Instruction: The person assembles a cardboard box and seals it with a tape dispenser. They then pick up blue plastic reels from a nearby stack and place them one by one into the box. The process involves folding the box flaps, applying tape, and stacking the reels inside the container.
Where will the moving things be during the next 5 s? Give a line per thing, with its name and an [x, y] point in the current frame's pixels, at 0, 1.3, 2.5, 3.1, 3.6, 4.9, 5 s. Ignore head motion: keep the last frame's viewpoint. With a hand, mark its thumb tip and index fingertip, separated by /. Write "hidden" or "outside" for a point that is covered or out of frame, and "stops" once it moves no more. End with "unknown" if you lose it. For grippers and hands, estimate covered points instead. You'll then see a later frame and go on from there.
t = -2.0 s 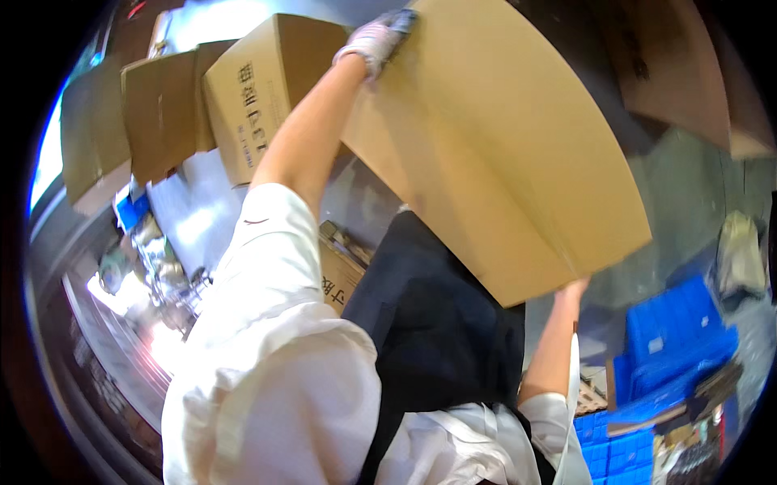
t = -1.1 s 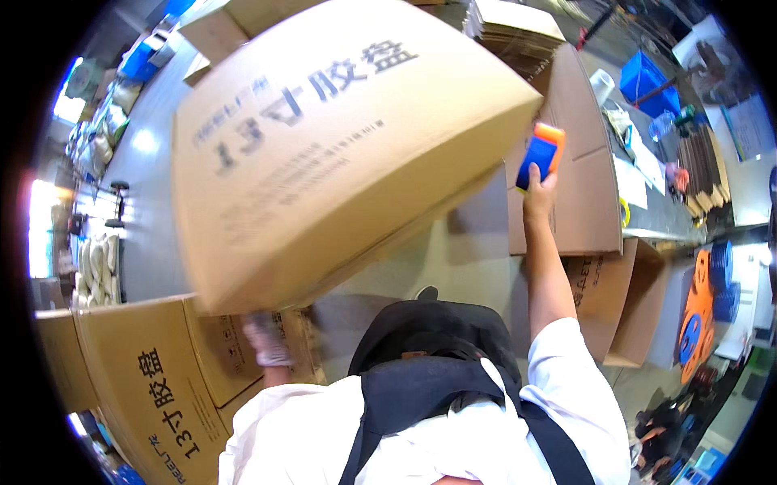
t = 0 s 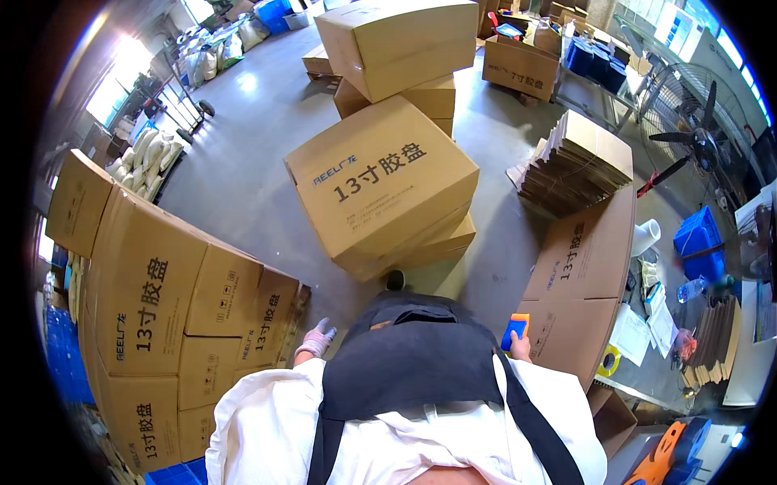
printed cardboard box: [577, 289] [577, 289] [545, 270] [481, 328] [468, 355] [484, 363] [483, 364]
blue and orange tape dispenser: [516, 331] [586, 382] [597, 336] [512, 436] [462, 399] [560, 448] [565, 446]
left hand: [335, 330]/[325, 318] [574, 260]/[573, 253] [517, 274]/[521, 267] [414, 382]/[418, 369] [379, 420]/[378, 415] [505, 289]/[504, 279] [507, 291]/[506, 280]
right hand: [512, 330]/[517, 337] [573, 381]/[579, 376] [571, 340]/[586, 331] [489, 444]/[510, 438] [443, 405]/[459, 390] [537, 448]/[547, 453] [544, 447]/[552, 453]

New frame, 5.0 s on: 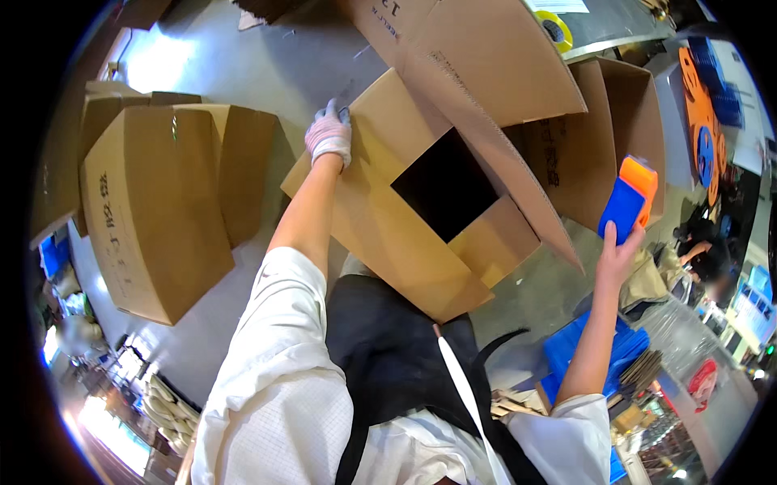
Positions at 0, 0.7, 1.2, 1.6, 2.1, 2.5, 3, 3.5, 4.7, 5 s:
printed cardboard box: [425, 194] [387, 202] [375, 196] [375, 196] [392, 199] [404, 202] [421, 223] [428, 220] hidden [75, 241]
blue and orange tape dispenser: [628, 200] [465, 214] [411, 208] [386, 189] [367, 179] [368, 183] [523, 340] [472, 300] hidden [256, 111]
left hand: [340, 108]/[329, 100] [349, 126]/[342, 113] [357, 156]/[364, 156] [334, 128]/[334, 129] [330, 131]/[326, 127] [352, 133]/[351, 106] [337, 126]/[337, 101] [331, 127]/[320, 108] [141, 425]/[134, 432] [131, 347]/[131, 341]
right hand: [603, 227]/[620, 219] [464, 241]/[469, 216] [412, 228]/[422, 212] [387, 208]/[399, 198] [369, 192]/[383, 187] [372, 197]/[393, 192] [524, 352]/[534, 345] [477, 295]/[488, 292] unknown

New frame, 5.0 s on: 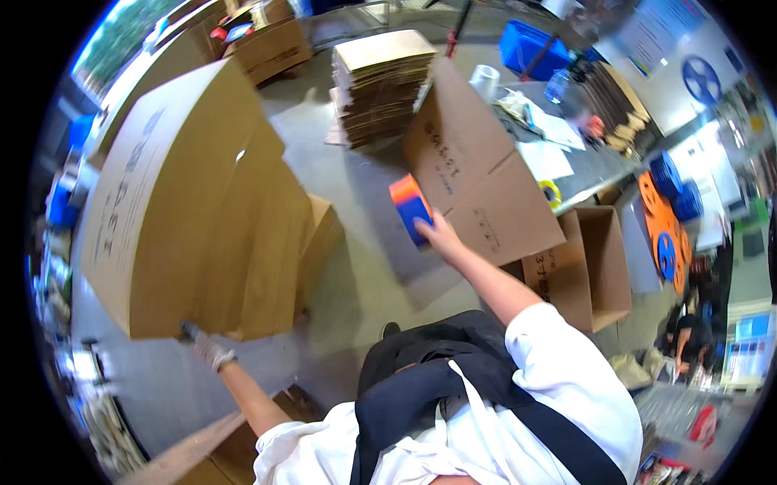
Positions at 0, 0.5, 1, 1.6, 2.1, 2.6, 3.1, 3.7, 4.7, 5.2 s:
printed cardboard box: [182, 200] [204, 212] stops
printed cardboard box: [476, 176] [476, 176] [481, 187] [453, 197] [437, 257] [453, 294] [452, 309] [462, 302] [462, 293] [460, 294]
blue and orange tape dispenser: [412, 210] [555, 310] [557, 200] [526, 223] [535, 197] [505, 322] [489, 324] [575, 302] [505, 305] [480, 292]
left hand: [182, 328]/[177, 326] [467, 191]/[448, 179] [486, 142]/[463, 138] [434, 208]/[424, 196] [461, 364]/[439, 355] [481, 406]/[479, 399] [435, 321]/[428, 307] [376, 269]/[380, 257] [427, 227]/[423, 230] [431, 243]/[422, 227]
right hand: [417, 222]/[424, 216] [556, 313]/[565, 312] [550, 216]/[553, 206] [515, 239]/[515, 232] [533, 214]/[531, 204] [498, 340]/[494, 330] [487, 342]/[475, 329] [561, 325]/[572, 309] [496, 323]/[507, 298] [493, 300]/[493, 285]

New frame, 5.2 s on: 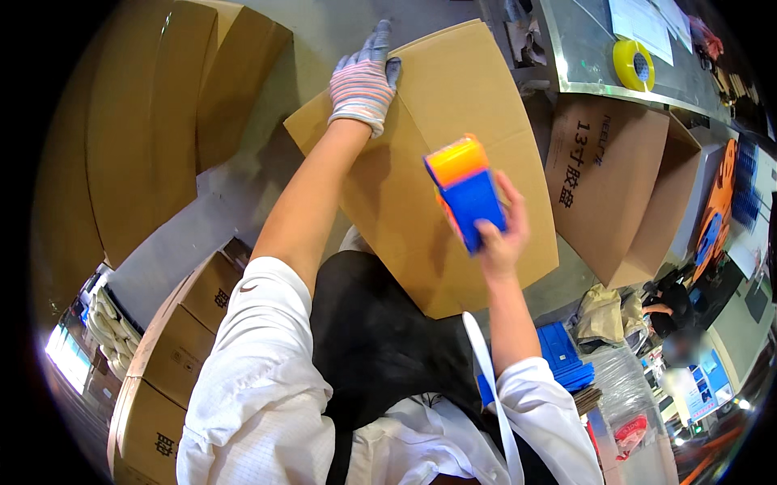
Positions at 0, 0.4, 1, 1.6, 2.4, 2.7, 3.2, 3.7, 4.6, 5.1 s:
printed cardboard box: [431, 170] [424, 161] [424, 161] [447, 182] [462, 206] [432, 177] [437, 166] hidden hidden hidden
blue and orange tape dispenser: [466, 192] [456, 195] [442, 167] [423, 160] [514, 338] hidden hidden hidden hidden [537, 115]
left hand: [392, 60]/[379, 30] [432, 133]/[434, 143] [346, 28]/[341, 32] [412, 94]/[430, 66] [457, 189]/[475, 157] [452, 189]/[469, 153] [380, 12]/[358, 22] unknown
right hand: [485, 227]/[501, 178] [457, 218]/[472, 204] [443, 178]/[457, 178] [427, 178]/[443, 176] [508, 343]/[517, 342] [486, 274]/[486, 275] [507, 265]/[513, 262] [632, 307]/[631, 266] unknown

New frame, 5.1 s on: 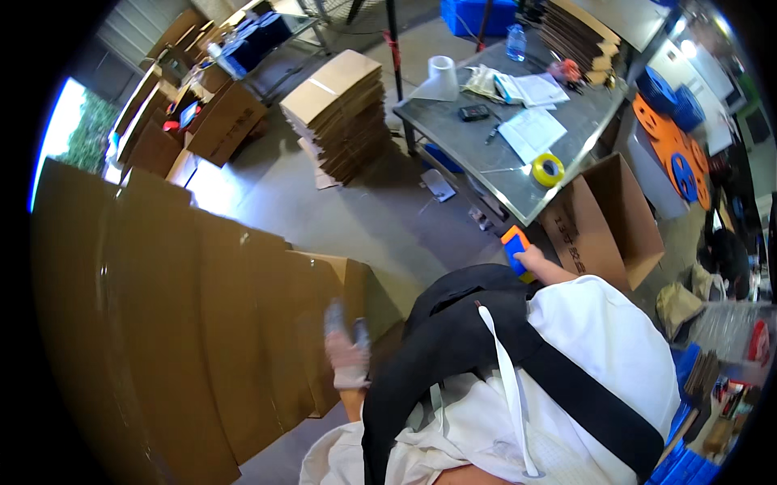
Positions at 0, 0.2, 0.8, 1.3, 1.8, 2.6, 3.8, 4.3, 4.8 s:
open cardboard box: [603, 224] [603, 224] [603, 224] [603, 224] [615, 215] [643, 180] [665, 139] stops
blue and orange tape dispenser: [518, 252] [535, 231] [495, 162] stops
blue plastic reel: [682, 176] [682, 176] [682, 176] [682, 176] [682, 176] [682, 176] [708, 153] [703, 149] [696, 156]
left hand: [353, 330]/[332, 314] [412, 300]/[404, 277] [490, 278]/[478, 263] [542, 228]/[538, 219] [575, 219]/[567, 221] [613, 203]/[606, 192] [660, 248]/[650, 237] [651, 226]/[640, 222] [692, 146]/[684, 135]
right hand: [505, 254]/[511, 247] [530, 244]/[537, 236] [514, 210]/[517, 195] [613, 330]/[612, 333] [619, 291]/[620, 299] [640, 243]/[641, 244] [718, 176]/[716, 171] [724, 167]/[722, 162] [714, 161]/[710, 157]

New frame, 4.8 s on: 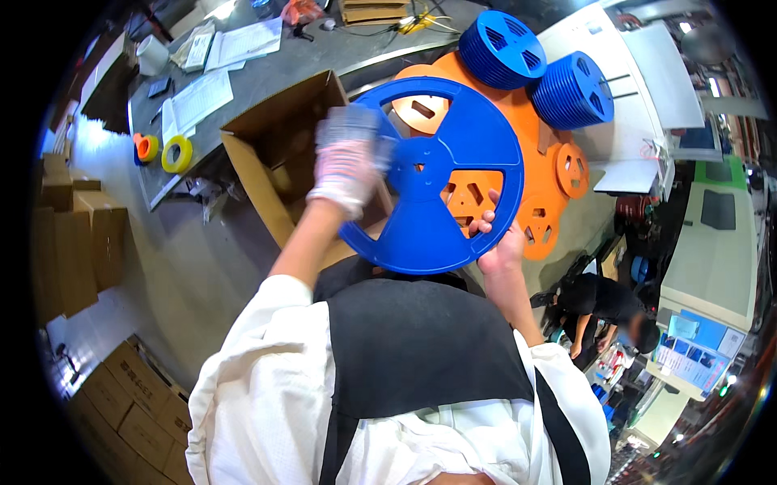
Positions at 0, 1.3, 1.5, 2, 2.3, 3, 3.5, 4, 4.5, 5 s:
blue plastic reel: [422, 173] [312, 141] [300, 148] [304, 158] [307, 163] [312, 215] [287, 229] [297, 229] [300, 222] [294, 225]
stack of blue plastic reels: [501, 51] [501, 51] [501, 51] [501, 51] [501, 51] [464, 81] [477, 89] [477, 94] [470, 92] [478, 108]
left hand: [388, 146]/[368, 115] [301, 147]/[350, 129] [276, 171]/[326, 140] [280, 168]/[331, 140] [287, 182]/[326, 162] [310, 233]/[330, 221] [283, 247]/[311, 227] [290, 254]/[317, 239] [294, 246]/[323, 236] [287, 236]/[316, 219]
right hand: [503, 205]/[491, 190] [418, 160]/[408, 121] [480, 142]/[464, 132] [466, 162]/[459, 160] [463, 113]/[467, 105] [427, 122]/[431, 109] [440, 136]/[444, 123] [428, 123]/[436, 114] [418, 123]/[427, 119] [510, 97]/[497, 93]

